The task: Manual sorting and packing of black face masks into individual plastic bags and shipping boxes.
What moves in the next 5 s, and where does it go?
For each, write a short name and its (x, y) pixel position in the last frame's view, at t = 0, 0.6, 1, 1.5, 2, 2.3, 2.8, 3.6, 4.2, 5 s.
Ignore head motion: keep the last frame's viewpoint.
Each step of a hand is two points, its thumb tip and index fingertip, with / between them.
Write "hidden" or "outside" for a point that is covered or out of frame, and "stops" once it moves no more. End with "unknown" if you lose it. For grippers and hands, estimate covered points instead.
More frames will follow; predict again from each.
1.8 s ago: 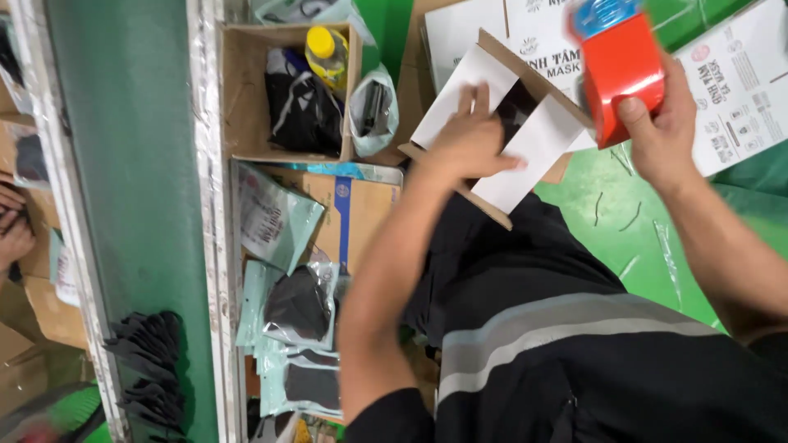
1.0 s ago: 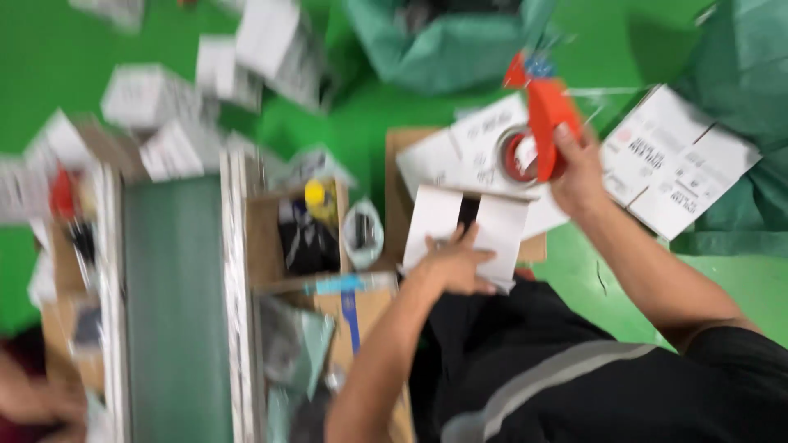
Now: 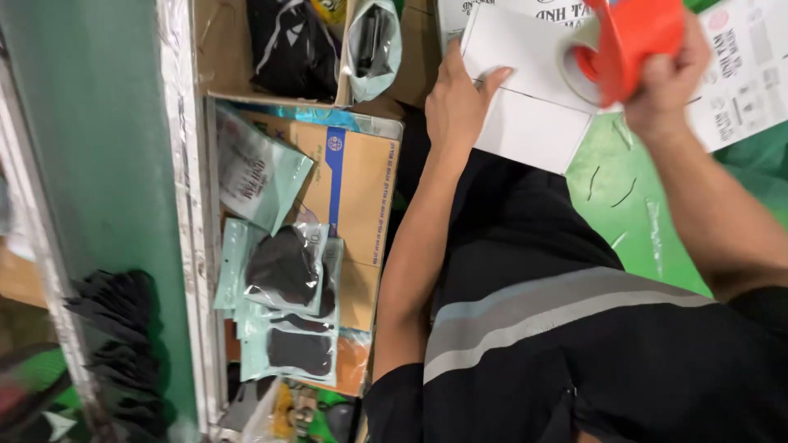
white cardboard mask box: (529, 92) (517, 94) (524, 100) (534, 96) (556, 109) (569, 107) (578, 124) (547, 108) (556, 125) (594, 110)
red tape dispenser: (622, 47) (628, 104) (601, 118) (570, 124) (560, 126) (553, 145) (557, 142) (608, 155) (650, 176) (662, 145)
left hand: (507, 65)/(452, 36) (403, 94)/(389, 83) (472, 99)/(468, 84) (496, 99)/(504, 91) (464, 76)/(469, 74) (489, 106)/(467, 80) (507, 193)/(514, 79) (474, 144)/(508, 60) (542, 165)/(571, 98) (586, 90)/(547, 57)
right hand: (651, 63)/(650, 19) (660, 137)/(639, 96) (626, 151)/(614, 104) (593, 151)/(599, 107) (582, 145)/(591, 113) (597, 148)/(601, 127) (608, 143)/(608, 132) (660, 162)/(658, 142) (653, 166)/(664, 151) (668, 116)/(670, 112)

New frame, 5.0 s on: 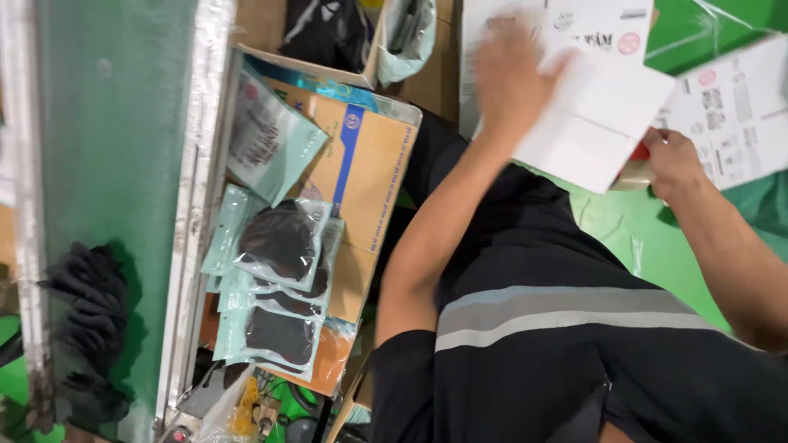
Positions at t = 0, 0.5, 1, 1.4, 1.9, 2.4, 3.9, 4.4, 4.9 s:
white cardboard mask box: (585, 113) (651, 12) outside (478, 9) stops
red tape dispenser: (638, 160) (693, 100) (676, 44) (562, 76) (554, 75) (546, 74) stops
bunch of bagged black masks: (271, 240) (271, 240) (271, 240) (271, 240) (270, 255) (325, 250) outside hidden hidden
bunch of bagged black masks: (273, 332) (273, 332) (273, 332) (273, 332) (273, 332) (273, 332) (273, 332) (273, 332) (222, 398)
left hand: (584, 84)/(551, 50) (516, 50)/(525, 33) outside (334, 266)/(298, 265) (281, 256)/(264, 294) (321, 274)/(257, 296) (379, 270)/(339, 264) (337, 291)/(298, 295) (280, 338)/(245, 385)
right hand: (647, 132)/(648, 131) (719, 70)/(732, 44) (646, 36)/(664, 9) (545, 93)/(563, 61) (289, 243)/(261, 224) (313, 235)/(270, 191) outside unknown

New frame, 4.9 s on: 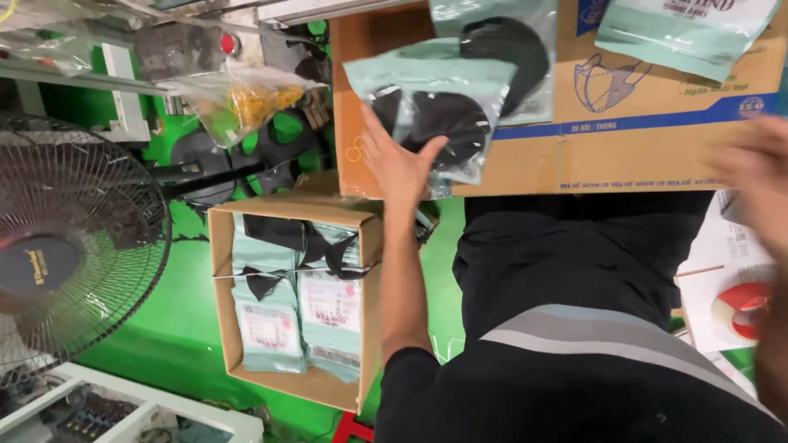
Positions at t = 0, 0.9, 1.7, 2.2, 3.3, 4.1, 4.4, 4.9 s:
bunch of bagged black masks: (437, 117) (490, 116) (743, 224) outside outside hidden hidden hidden
stack of black masks: outside outside outside outside outside outside outside (574, 156)
left hand: (446, 140)/(360, 108) (468, 158)/(410, 96) (783, 334)/outside outside outside outside outside (561, 201)/(563, 112)

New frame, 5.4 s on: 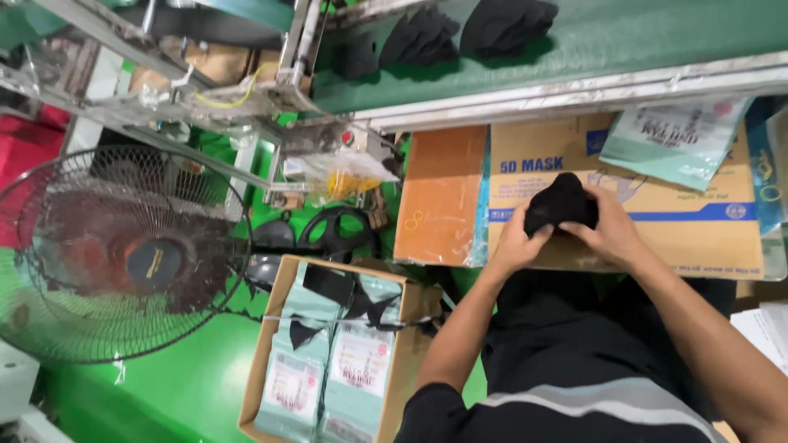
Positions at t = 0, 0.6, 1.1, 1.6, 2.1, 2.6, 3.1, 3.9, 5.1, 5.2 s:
stack of black masks: (561, 206) (467, 181) (565, 182) (635, 199) (619, 226) (633, 215) (640, 198) (678, 246) (659, 257) (656, 252)
mint-green plastic mask bag: (675, 139) (675, 139) (656, 141) (661, 147) (651, 185) (627, 196) (612, 201) (658, 242) (642, 243) (640, 240)
left hand: (550, 227)/(538, 199) (471, 202)/(453, 181) (536, 195)/(517, 164) (606, 196)/(610, 196) (582, 239)/(584, 227) (576, 240)/(581, 237) (556, 197)/(562, 191) (615, 232)/(618, 224) (584, 221)/(580, 218) (580, 218)/(579, 212)
right hand: (565, 228)/(584, 187) (620, 175)/(619, 158) (637, 177)/(634, 174) (671, 163)/(673, 157) (656, 213)/(679, 192) (604, 244)/(604, 232) (570, 298)/(566, 271) (645, 238)/(652, 227) (655, 235)/(657, 228) (655, 234)/(657, 228)

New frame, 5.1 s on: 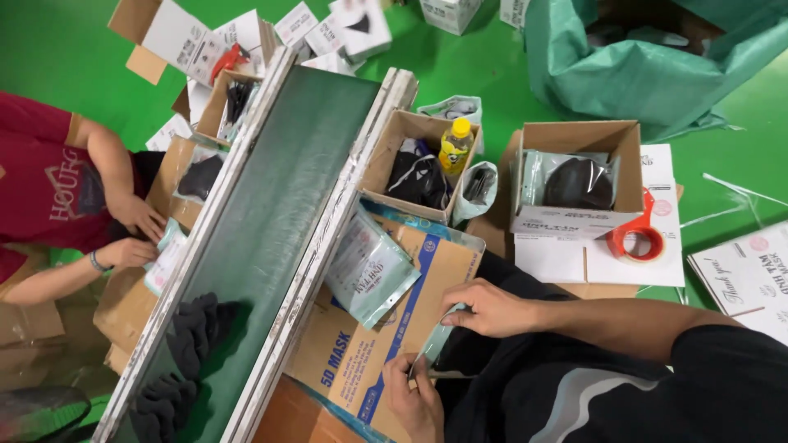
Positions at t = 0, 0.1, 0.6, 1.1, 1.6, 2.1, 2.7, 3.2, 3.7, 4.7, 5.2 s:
stack of black masks: (462, 347) (457, 346) (460, 336) (464, 331) (460, 301) (423, 293) (398, 327) (334, 377) (302, 394) stops
mint-green plastic mask bag: (449, 338) (446, 339) (455, 328) (461, 324) (454, 295) (412, 292) (388, 326) (330, 379) (293, 391) stops
stack of black masks: (201, 330) (201, 330) (201, 330) (201, 330) (201, 330) (201, 330) (221, 319) (245, 407) (393, 335) (384, 337) (354, 354)
left hand: (420, 357)/(417, 360) (417, 359)/(411, 359) (416, 407)/(405, 397) outside outside (463, 345)/(456, 317) (227, 306)/(222, 313) (290, 416)/(252, 409) (405, 351)/(361, 331) (392, 341)/(379, 334) (354, 369)/(341, 365)
right hand: (446, 324)/(440, 318) (445, 322)/(442, 316) (444, 301)/(443, 297) (444, 287)/(444, 285) (422, 276)/(418, 265) (416, 254)/(415, 250) (399, 278)/(398, 273) (329, 346)/(323, 317) (418, 341)/(393, 316) (410, 346)/(378, 304) (402, 302)/(387, 296)

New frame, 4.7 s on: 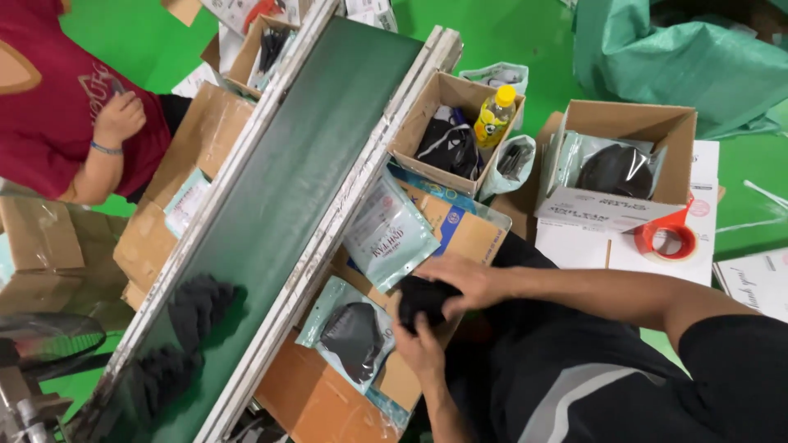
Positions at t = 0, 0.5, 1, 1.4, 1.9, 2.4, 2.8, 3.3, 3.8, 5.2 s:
stack of black masks: (425, 302) (389, 318) (417, 318) (426, 293) (433, 296) (455, 312) (441, 290) (440, 307) (475, 350) (388, 356)
mint-green plastic mask bag: (388, 231) (388, 231) (402, 222) (393, 261) (388, 251) (419, 273) (422, 272) (434, 307) (462, 336) (383, 348)
left hand: (424, 311)/(411, 303) (384, 333)/(371, 328) (389, 334)/(378, 320) (412, 302)/(416, 291) (423, 306)/(413, 296) (434, 321)/(425, 304) (432, 318)/(435, 310) (419, 335)/(417, 327) (458, 334)/(450, 326) (361, 365)/(357, 360)
right hand: (446, 316)/(418, 271) (437, 275)/(423, 267) (430, 260)/(428, 254) (428, 281)/(418, 273) (444, 300)/(431, 294) (445, 301)/(434, 285) (449, 309)/(441, 297) (482, 365)/(468, 347) (472, 325)/(466, 319) (394, 299)/(393, 279)

